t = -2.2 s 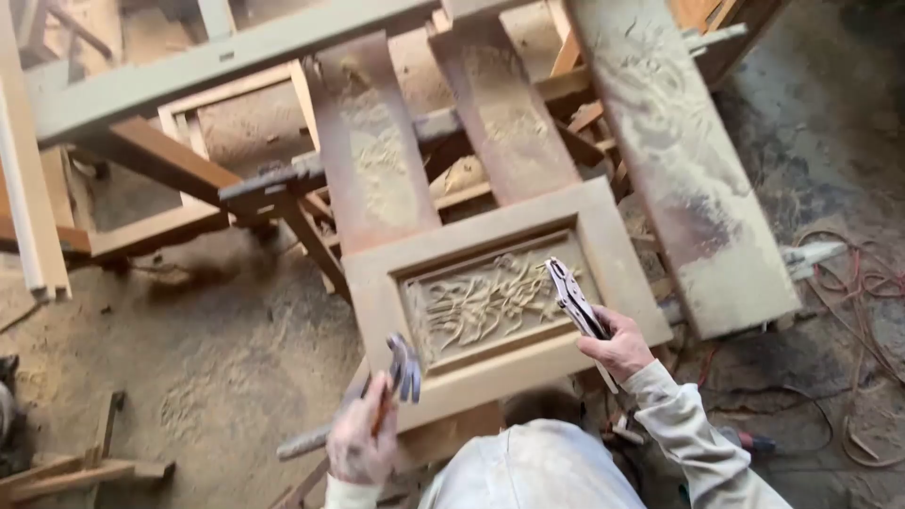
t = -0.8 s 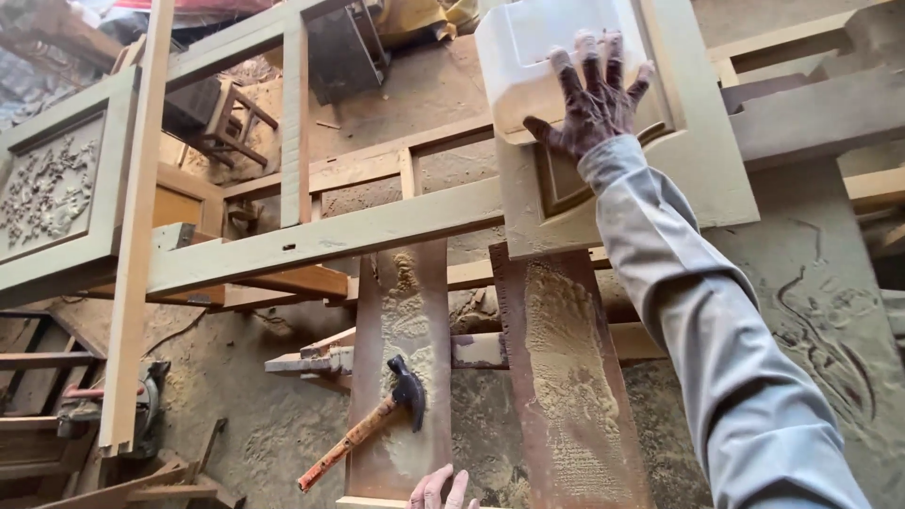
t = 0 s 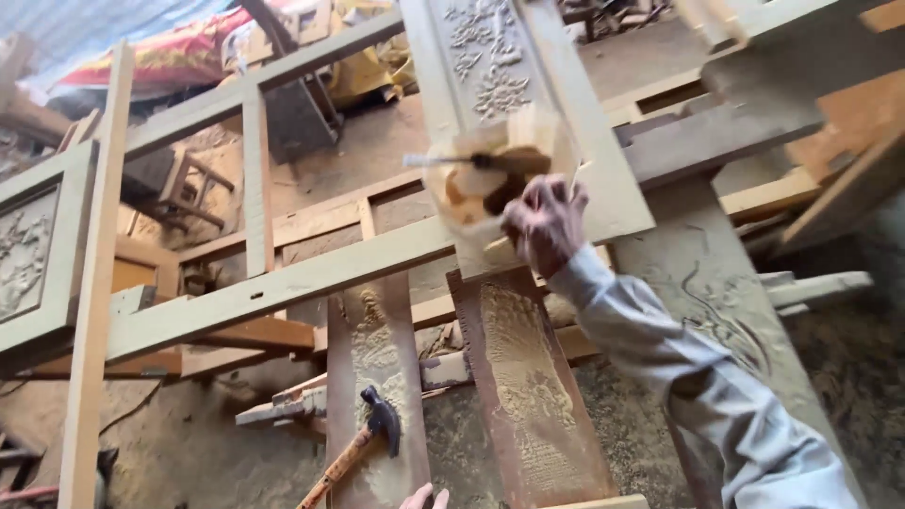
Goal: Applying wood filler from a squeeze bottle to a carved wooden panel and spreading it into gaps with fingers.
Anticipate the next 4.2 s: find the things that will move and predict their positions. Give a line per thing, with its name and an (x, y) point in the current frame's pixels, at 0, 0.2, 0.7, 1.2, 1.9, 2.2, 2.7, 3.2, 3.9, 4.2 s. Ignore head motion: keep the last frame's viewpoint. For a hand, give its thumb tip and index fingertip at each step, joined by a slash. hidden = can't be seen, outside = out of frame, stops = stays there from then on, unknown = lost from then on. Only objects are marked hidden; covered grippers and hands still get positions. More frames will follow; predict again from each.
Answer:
cut-open white plastic jug: (498, 181) (516, 285) outside outside outside outside outside outside outside outside
screwdriver with grey handle: (467, 161) (483, 261) outside outside (519, 356) (498, 446) stops
small white squeeze bottle: (478, 180) (492, 285) outside outside outside outside outside outside outside outside
left hand: (455, 490)/(452, 477) (456, 494)/(449, 481) outside outside (469, 412)/(470, 398) outside outside unknown
right hand: (509, 219)/(520, 223) (528, 327)/(540, 318) outside outside outside outside outside outside outside outside

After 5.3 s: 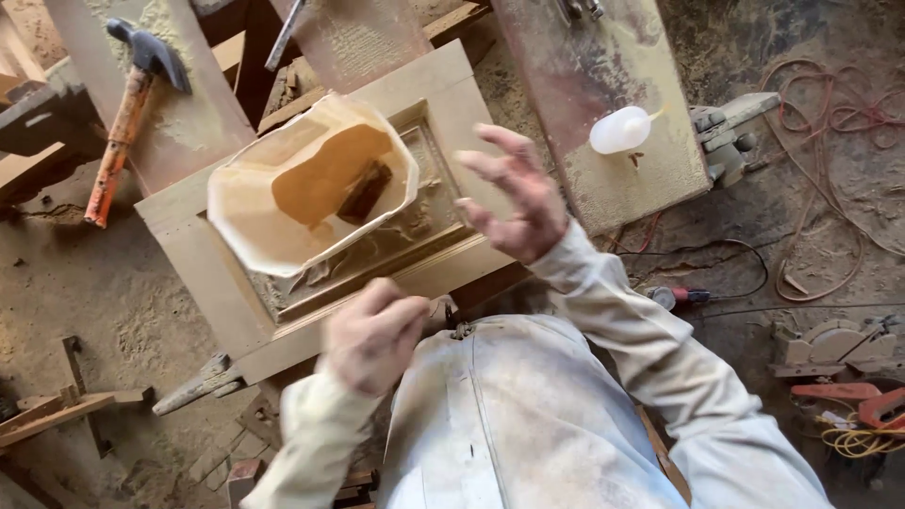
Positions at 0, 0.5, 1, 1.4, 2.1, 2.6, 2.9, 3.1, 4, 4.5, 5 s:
small white squeeze bottle: (621, 130) (621, 130) (621, 130) (621, 130) (621, 130) (621, 130) (621, 130) (621, 130) (621, 134) (621, 156) (485, 301)
left hand: (419, 313)/(426, 310) (521, 259)/(499, 223) (548, 264)/(514, 213) (546, 265)/(519, 218) (552, 263)/(517, 216) (542, 269)/(509, 211) (538, 272)/(505, 204) (537, 290)/(509, 226) (523, 229)/(487, 160) (529, 313)/(518, 259) (506, 318)/(460, 283)
right hand: (461, 199)/(458, 162) (634, 187)/(644, 168) (624, 161)/(663, 114) (602, 166)/(646, 101) (599, 165)/(643, 94) (598, 169)/(638, 99) (604, 163)/(647, 93) (598, 170)/(642, 97) (589, 160)/(616, 105) (595, 181)/(611, 133) (532, 311)/(498, 265)

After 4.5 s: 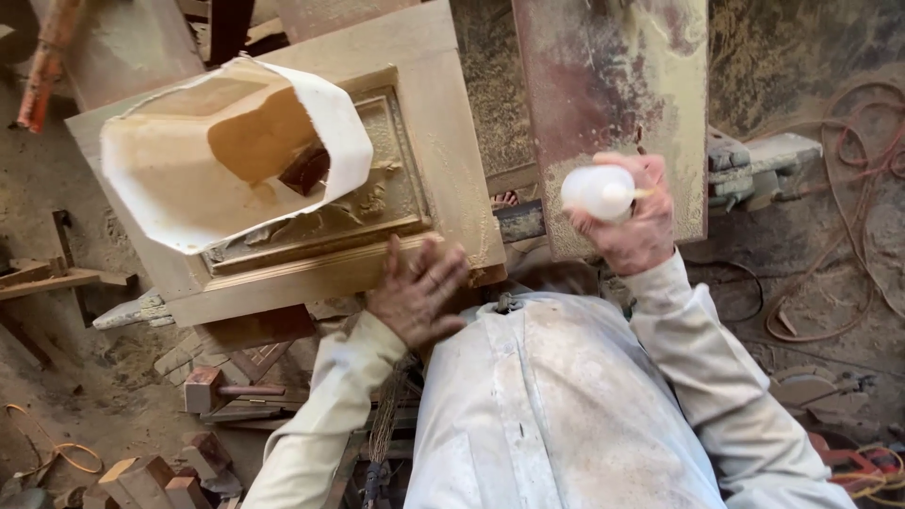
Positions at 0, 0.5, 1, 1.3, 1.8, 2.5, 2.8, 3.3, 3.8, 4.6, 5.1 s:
cut-open white plastic jug: (236, 154) (236, 154) (236, 154) (236, 154) (236, 154) (236, 154) (236, 154) (236, 154) (236, 154) (370, 109) (280, 144)
small white squeeze bottle: (598, 191) (415, 309) (420, 310) (425, 299) (429, 298) (414, 305) (404, 309) (388, 323) (234, 403) (64, 396) (24, 413)
left hand: (470, 321)/(473, 263) (436, 329)/(395, 283) (435, 323)/(407, 288) (440, 312)/(412, 274) (442, 311)/(414, 273) (430, 316)/(401, 284) (418, 318)/(387, 289) (392, 337)/(386, 306) (260, 424)/(236, 374) (98, 414)/(76, 370) (61, 429)/(27, 414)
right hand: (565, 210)/(597, 159) (456, 335)/(435, 277) (499, 304)/(481, 269) (499, 303)/(480, 268) (501, 300)/(479, 269) (502, 298)/(478, 269) (502, 298)/(479, 269) (502, 284)/(483, 259) (258, 179)/(219, 135) (318, 146)/(327, 130) (110, 328)/(119, 326)

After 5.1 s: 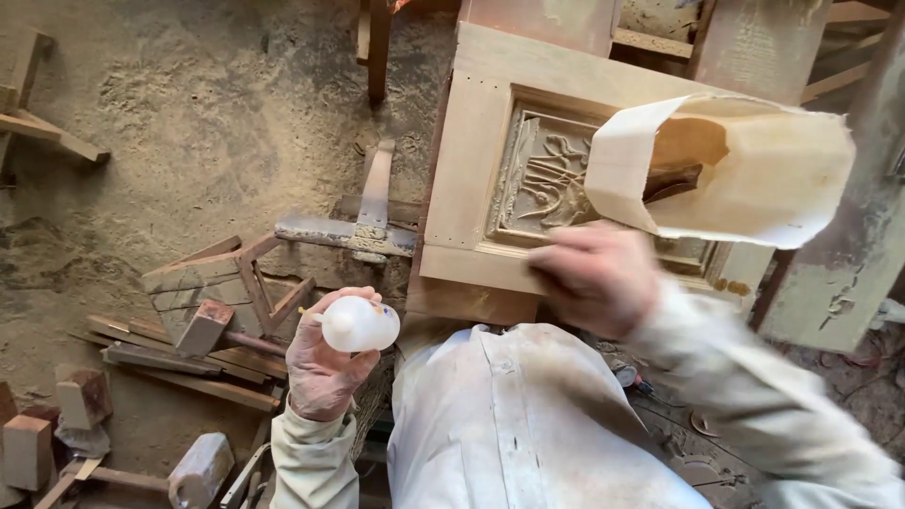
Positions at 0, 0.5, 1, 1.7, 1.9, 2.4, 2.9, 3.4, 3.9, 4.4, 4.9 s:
small white squeeze bottle: (359, 324) (339, 323) (349, 315) (348, 314) (349, 310) (352, 308) (359, 308) (381, 303) (398, 308) stops
left hand: (374, 354)/(346, 323) (357, 351)/(326, 291) (367, 343)/(337, 282) (367, 344)/(338, 282) (369, 342)/(339, 280) (370, 337)/(341, 275) (375, 335)/(347, 278) (393, 330)/(370, 279) (410, 326)/(391, 275) stops
right hand: (529, 269)/(531, 269) (449, 284)/(460, 232) (435, 299)/(432, 230) (434, 304)/(421, 245) (431, 296)/(418, 242) (434, 285)/(422, 223) (459, 298)/(450, 245) (462, 292)/(459, 235) (466, 309)/(451, 269) (469, 304)/(451, 268) (468, 301)/(452, 268)

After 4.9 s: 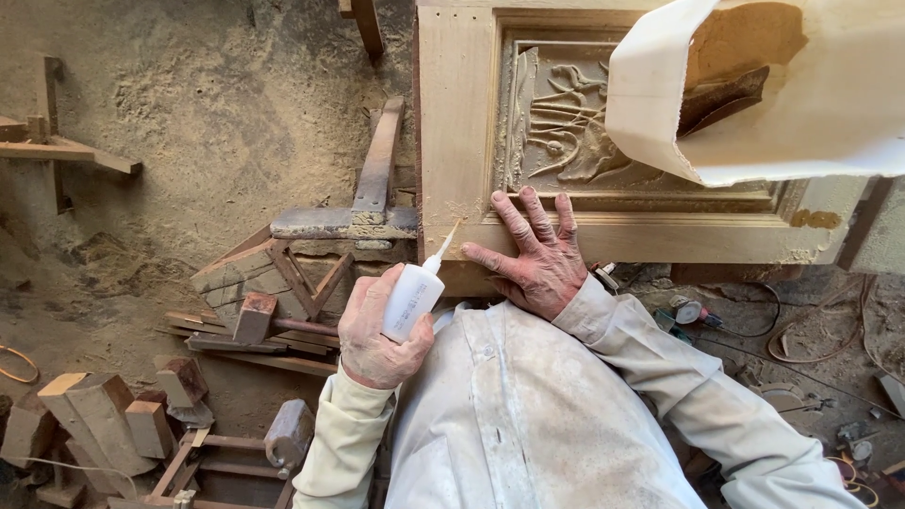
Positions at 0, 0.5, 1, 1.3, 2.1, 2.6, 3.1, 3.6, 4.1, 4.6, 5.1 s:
small white squeeze bottle: (412, 300) (418, 300) (421, 300) (410, 302) (408, 301) (394, 303) (385, 310) (390, 309) (383, 312) (416, 296) (397, 294)
left hand: (428, 315)/(402, 267) (432, 315)/(405, 268) (437, 315)/(411, 268) (427, 314)/(399, 268) (427, 312)/(397, 265) (411, 315)/(380, 270) (400, 320)/(371, 277) (406, 322)/(376, 276) (400, 324)/(371, 281) (429, 308)/(403, 260) (404, 309)/(386, 260)

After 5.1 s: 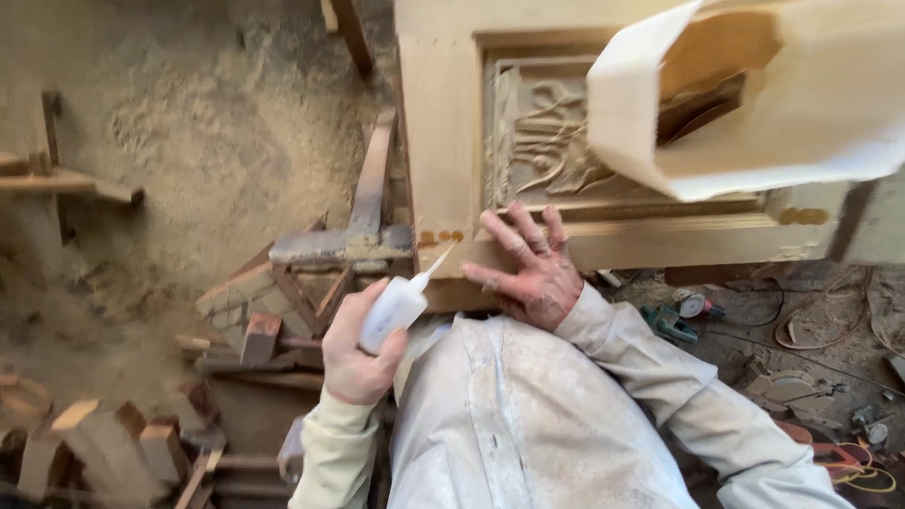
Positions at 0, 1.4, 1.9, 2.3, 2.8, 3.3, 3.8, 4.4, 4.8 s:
small white squeeze bottle: (393, 314) (321, 329) (306, 321) (323, 303) (333, 304) (351, 300) (368, 297) (370, 297) (366, 288)
left hand: (401, 328)/(381, 281) (325, 374)/(307, 302) (313, 363)/(291, 293) (324, 348)/(313, 276) (335, 349)/(318, 279) (351, 343)/(335, 274) (367, 338)/(353, 268) (371, 339)/(358, 270) (366, 330)/(353, 261)
right hand: (482, 289)/(461, 270) (437, 65)/(445, 77) (417, 146)/(456, 22) (415, 164)/(437, 36) (401, 168)/(412, 51) (402, 138)/(440, 8) (426, 149)/(459, 36) (412, 114)/outside (401, 126)/(425, 3)

